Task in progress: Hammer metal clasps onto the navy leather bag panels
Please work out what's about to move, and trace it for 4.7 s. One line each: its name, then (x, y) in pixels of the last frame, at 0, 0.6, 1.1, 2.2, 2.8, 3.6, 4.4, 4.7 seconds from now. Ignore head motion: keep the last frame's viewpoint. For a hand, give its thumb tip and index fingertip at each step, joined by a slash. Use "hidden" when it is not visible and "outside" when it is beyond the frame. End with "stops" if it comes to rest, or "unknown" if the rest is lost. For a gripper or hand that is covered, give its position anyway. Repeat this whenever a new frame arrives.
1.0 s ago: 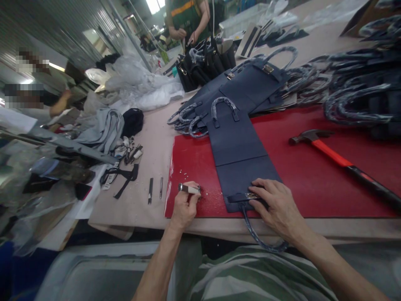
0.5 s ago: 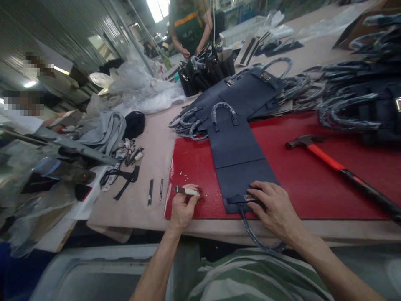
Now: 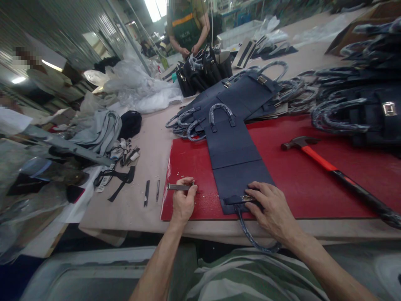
navy leather bag panel with handles: (234, 161) (236, 164) (243, 173) (244, 172) (245, 172) (245, 171) (241, 169) (237, 167)
two-pronged metal punch: (182, 187) (197, 191) (212, 197) (207, 200) (212, 211) (209, 210) (209, 232) (214, 244)
left hand: (170, 187)/(168, 182) (187, 193)/(187, 190) (202, 203)/(201, 200) (199, 204)/(199, 201) (203, 213)/(203, 208) (199, 211)/(200, 207) (204, 229)/(203, 221) (210, 235)/(207, 226)
right hand: (225, 203)/(222, 194) (253, 232)/(257, 222) (227, 233)/(223, 238) (220, 228)/(219, 238) (217, 226)/(216, 237) (215, 224)/(214, 238) (217, 234)/(212, 235) (217, 232)/(216, 237)

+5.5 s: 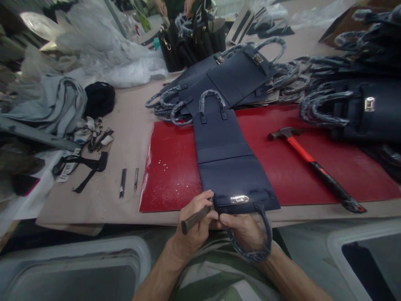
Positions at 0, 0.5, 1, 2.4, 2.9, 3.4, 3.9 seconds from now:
navy leather bag panel with handles: (226, 157) (232, 155) (244, 157) (244, 157) (244, 157) (249, 167) (255, 176)
two-pronged metal punch: (197, 217) (202, 185) (213, 190) (221, 181) (225, 192) hidden hidden
claw hammer with orange and black handle: (311, 162) (311, 162) (311, 162) outside (330, 185) (321, 193) (314, 200)
left hand: (190, 214)/(191, 210) (188, 190)/(189, 188) (196, 195)/(196, 192) (196, 194)/(197, 192) (195, 199)/(196, 193) unknown
right hand: (198, 219)/(196, 225) (198, 206)/(191, 208) (234, 234)/(233, 243) (325, 223)/(315, 226) (294, 190)/(300, 204) unknown

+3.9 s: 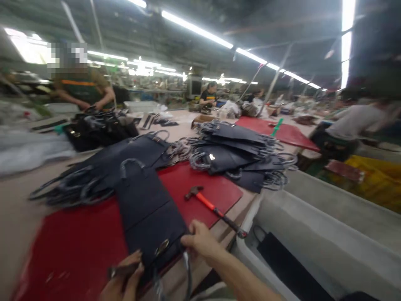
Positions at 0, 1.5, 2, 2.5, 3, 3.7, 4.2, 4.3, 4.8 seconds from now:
navy leather bag panel with handles: (149, 212) (139, 202) (138, 199) (139, 200) (139, 200) (140, 203) (136, 203) (135, 203) (132, 204)
two-pronged metal punch: hidden (140, 219) (139, 221) (142, 217) (144, 222) (148, 236) (151, 265) (150, 269) (145, 268)
right hand: (155, 241)/(166, 238) (147, 243)/(146, 254) (146, 243)/(149, 257) (147, 245)/(150, 259) (146, 246)/(149, 260) (143, 250)/(147, 262) (143, 244)/(141, 254) (143, 244)/(140, 253) (144, 247)/(139, 255)

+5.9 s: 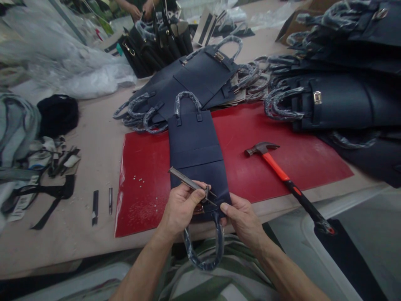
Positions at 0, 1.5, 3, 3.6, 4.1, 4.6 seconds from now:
two-pronged metal punch: (191, 183) (193, 186) (198, 181) (198, 181) (209, 180) (221, 188)
left hand: (182, 190)/(182, 189) (185, 192)/(184, 190) (189, 191)/(189, 188) (189, 191)/(189, 188) (193, 190)/(196, 188) (196, 194)/(198, 194)
right hand: (197, 206)/(192, 208) (198, 204)/(194, 209) (200, 210)/(198, 215) (201, 212)/(199, 216) (198, 206)/(199, 211) (207, 212)/(202, 215)

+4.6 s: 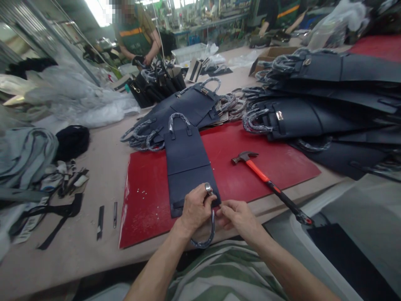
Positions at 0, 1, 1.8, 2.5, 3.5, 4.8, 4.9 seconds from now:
navy leather bag panel with handles: (189, 168) (190, 166) (190, 166) (188, 167) (184, 166) (181, 167) (180, 166)
two-pronged metal punch: (208, 190) (215, 182) (216, 184) (161, 174) (144, 194) stops
claw hammer with orange and black handle: (268, 181) (285, 159) (267, 174) (259, 175) stops
left hand: (188, 197)/(190, 196) (190, 197)/(193, 196) (190, 197)/(193, 197) (147, 179)/(149, 182) (157, 199)/(154, 201) (148, 214)/(158, 214) (148, 214)/(159, 214)
right hand: (197, 210)/(194, 215) (245, 173)/(251, 186) (238, 180)/(243, 188) (191, 205)/(187, 196) (187, 195)/(189, 195) (193, 199)/(186, 207) (192, 200)/(184, 206)

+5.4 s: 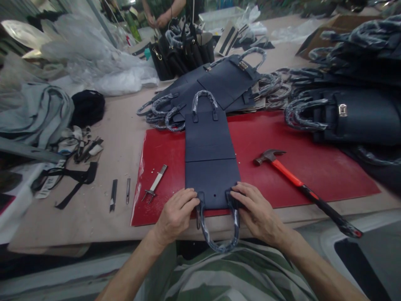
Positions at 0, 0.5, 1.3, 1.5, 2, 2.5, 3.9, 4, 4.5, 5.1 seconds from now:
navy leather bag panel with handles: (211, 159) (215, 161) (218, 153) (216, 152) (211, 148) (209, 152) (212, 175) (212, 176) (212, 180) (208, 181)
left hand: (167, 207)/(178, 204) (174, 201)/(178, 193) (173, 146)/(172, 145) (174, 142)/(173, 142) (176, 141)/(173, 142) (177, 144)/(172, 147) (168, 226)/(185, 224) (171, 236)/(187, 233) (182, 228)/(187, 220) (166, 242)/(175, 238)
right hand: (220, 210)/(207, 196) (216, 209)/(202, 198) (211, 138)/(204, 145) (209, 134)/(204, 143) (205, 133)/(203, 142) (205, 137)/(202, 145) (232, 219)/(222, 217) (230, 227)/(219, 229) (225, 229)/(214, 230) (221, 230)/(211, 230)

